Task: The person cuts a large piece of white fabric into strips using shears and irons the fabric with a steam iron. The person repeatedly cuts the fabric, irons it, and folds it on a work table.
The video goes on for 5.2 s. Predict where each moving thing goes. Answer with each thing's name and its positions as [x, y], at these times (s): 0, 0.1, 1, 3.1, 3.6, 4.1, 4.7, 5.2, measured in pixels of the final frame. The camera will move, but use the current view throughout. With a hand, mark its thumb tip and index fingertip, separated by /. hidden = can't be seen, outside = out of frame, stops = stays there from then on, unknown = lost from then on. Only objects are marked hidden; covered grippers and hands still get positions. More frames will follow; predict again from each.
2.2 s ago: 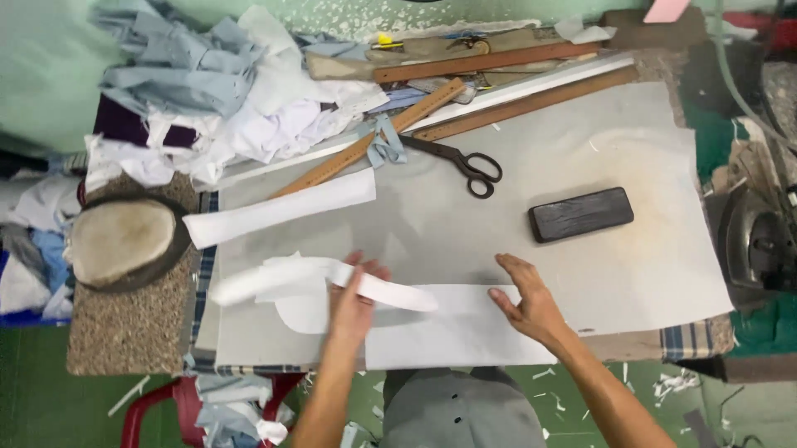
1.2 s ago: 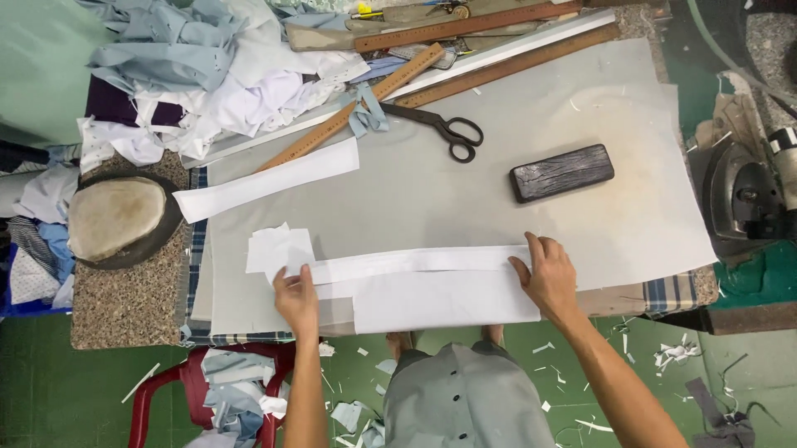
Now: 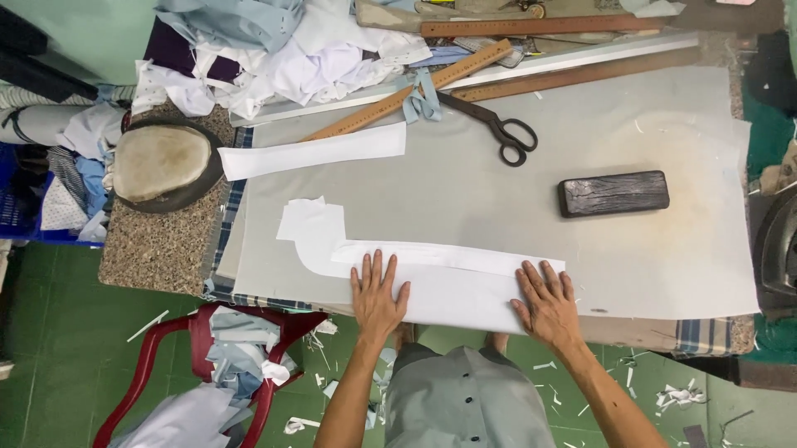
black tailor's shears: [492, 121] [492, 121] [547, 148] hidden [628, 316] [611, 309] [587, 305] [548, 296]
left hand: [408, 282]/[395, 256] [408, 282]/[395, 256] [490, 284]/[459, 264] [551, 327]/[519, 323] [553, 328]/[529, 319] [556, 328]/[529, 320] [544, 326]/[521, 327] [531, 317]/[520, 319]
right hand: [514, 300]/[517, 272] [512, 301]/[516, 272] [566, 180]/[563, 146] unknown

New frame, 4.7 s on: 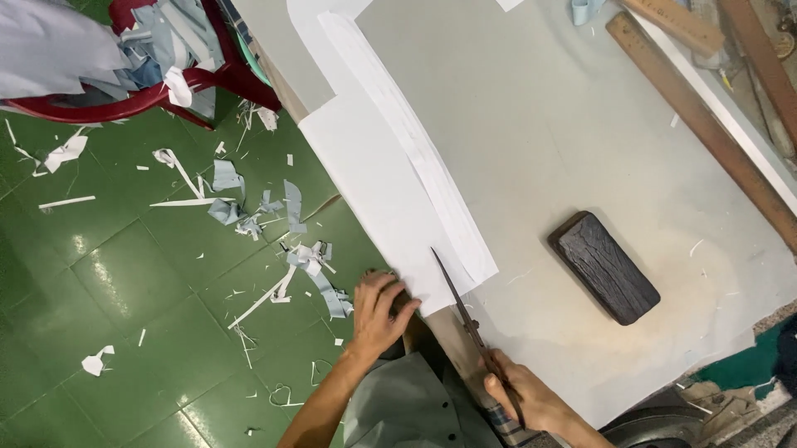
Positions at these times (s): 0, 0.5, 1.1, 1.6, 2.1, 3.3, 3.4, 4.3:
white fabric panel trimmed to a strip: [386, 184] [385, 183] [377, 177] [373, 154] [378, 143] [390, 150] stops
white fabric offcut: hidden hidden hidden hidden hidden [365, 196] [295, 130] outside
black tailor's shears: [472, 326] [456, 290] [427, 234] [403, 193] [378, 150] [456, 176] [480, 193] [206, 93]
left hand: [420, 301]/[402, 283] [418, 284]/[409, 276] [391, 233]/[384, 230] [379, 200]/[373, 197] [374, 194]/[374, 190] [307, 146]/[312, 145] [186, 33]/[192, 40] outside
right hand: [489, 375]/[475, 372] [470, 335]/[463, 321] [440, 278]/[432, 280] [415, 231]/[408, 235] [388, 174]/[386, 193] [469, 208]/[448, 227] [488, 230]/[462, 244] [162, 97]/[159, 122]

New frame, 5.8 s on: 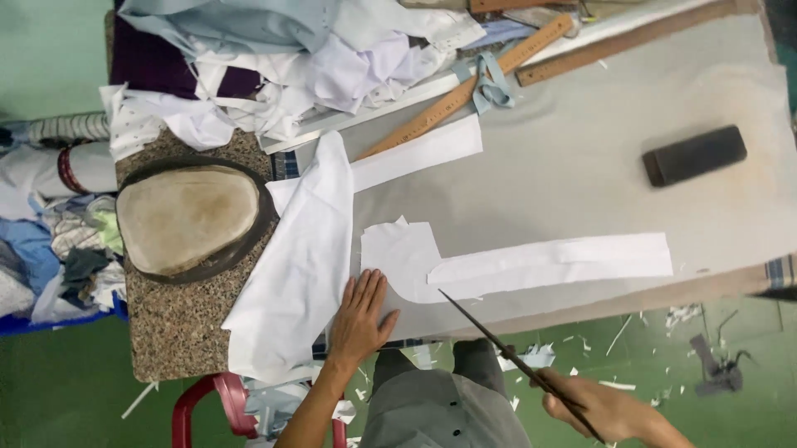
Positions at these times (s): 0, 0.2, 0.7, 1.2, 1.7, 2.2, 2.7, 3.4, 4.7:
narrow white collar band strip: [550, 253] [550, 253] [550, 253] [550, 253] [550, 253] [508, 176] [497, 178] stops
white fabric panel trimmed to a strip: [548, 273] [548, 273] [548, 273] [548, 273] [548, 273] [548, 273] [539, 263] [530, 269] [530, 272]
black tailor's shears: [511, 356] [549, 291] [513, 241] [486, 254] [720, 238] [793, 254] [785, 281] [723, 293] [685, 296]
left hand: [398, 310]/[384, 277] [394, 306]/[376, 279] [477, 290]/[441, 279] [478, 290]/[441, 279] [516, 299]/[488, 275] [555, 204]/[521, 189] [676, 272]/[663, 266] [514, 289]/[513, 289] [625, 275]/[598, 257]
right hand: [544, 395]/[527, 382] [587, 326]/[597, 333] [553, 241]/[557, 243] [524, 266]/[532, 256] [721, 277]/[697, 281] [796, 297]/[752, 291] [796, 324]/[759, 325] [743, 336]/[703, 325] [713, 335]/[690, 332]

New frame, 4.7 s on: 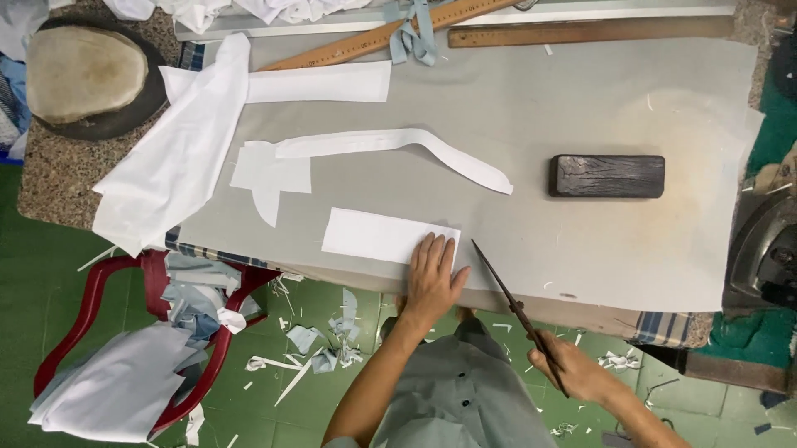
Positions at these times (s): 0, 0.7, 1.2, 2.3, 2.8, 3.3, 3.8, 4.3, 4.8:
narrow white collar band strip: [401, 138] [401, 138] [401, 138] [373, 141] [183, 293] [113, 354] [130, 311] [182, 309] [182, 309]
white fabric panel trimmed to a strip: [389, 238] [387, 240] [331, 214] [332, 215] [186, 297] hidden hidden hidden hidden
small jagged white fabric scrap: [269, 174] [269, 174] [269, 174] [269, 174] [269, 174] [269, 174] [269, 174] [280, 166] [304, 166]
black tailor's shears: [517, 307] [505, 297] [595, 191] [616, 98] stops
left hand: [466, 267]/[450, 242] [467, 265]/[452, 235] [360, 228]/[323, 201] [296, 228]/[310, 220] [136, 294]/[153, 288] [51, 355]/[61, 355] [113, 310]/[94, 316] [281, 204]/[260, 174] [289, 172]/[290, 164]
right hand: [529, 354]/[526, 350] [511, 337]/[521, 344] [584, 240]/[596, 227] [434, 164]/[434, 124] [99, 301]/[73, 305] [54, 323]/[42, 299] [187, 264]/[179, 235] [399, 224]/[412, 197] [509, 153]/[540, 128]

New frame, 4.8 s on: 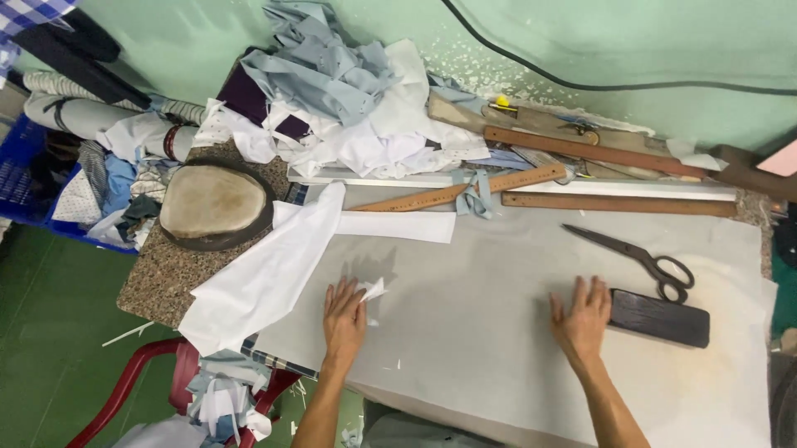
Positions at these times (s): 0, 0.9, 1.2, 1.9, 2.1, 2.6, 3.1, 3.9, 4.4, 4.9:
white fabric offcut: [264, 276] [272, 263] [280, 261] [385, 57] stops
small jagged white fabric scrap: [370, 290] [281, 297] [278, 302] hidden hidden hidden hidden hidden hidden hidden
large white fabric piece: [380, 147] [421, 180] [499, 279] [499, 275] [499, 283] [510, 336] [514, 276] [426, 336] [506, 277] [387, 270]
left hand: [362, 298]/[364, 291] [257, 285]/[248, 276] [246, 276]/[243, 276] [450, 245]/[443, 222] [444, 268]/[443, 267] [566, 436]/[595, 397] [348, 218]/[331, 207] [509, 385]/[512, 356] [416, 182]/[439, 171] unknown
right hand: [553, 298]/[580, 279] [471, 232]/[470, 234] [571, 352]/[606, 336] [605, 333]/[637, 323] [607, 322]/[625, 313] outside [762, 399]/[757, 371] [599, 399]/[595, 378] [755, 382]/[756, 367] [734, 340]/[708, 329]

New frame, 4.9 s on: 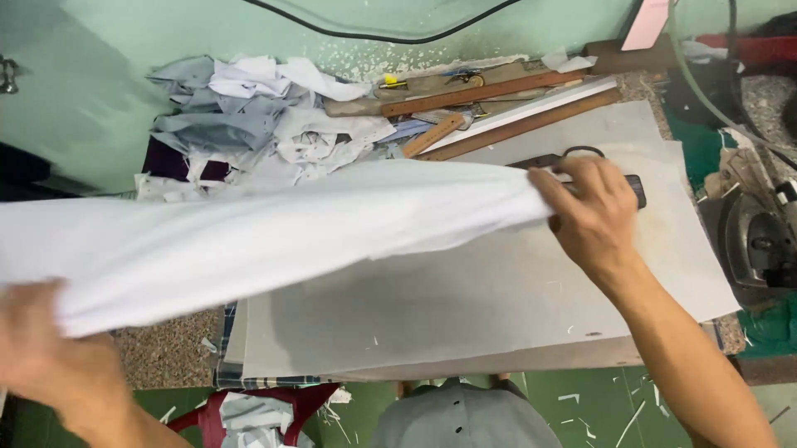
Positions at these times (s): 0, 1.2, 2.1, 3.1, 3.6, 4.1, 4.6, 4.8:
large white fabric piece: [280, 236] [383, 306] [392, 315] stops
dark rectangular pressing block: [629, 190] [629, 190] [629, 190] [613, 259] [306, 312] [252, 322] [269, 312] [352, 304]
steam iron: [760, 249] [760, 249] [760, 249] [750, 240] [675, 271] [333, 324] [398, 307] [451, 304]
right hand: [563, 178]/[535, 175] [536, 358]/[549, 321] [718, 301]/[752, 289] [769, 201]/[786, 214] [670, 258]/[690, 237] [290, 344]/[302, 323] [354, 297]/[377, 295] [416, 277]/[439, 281]

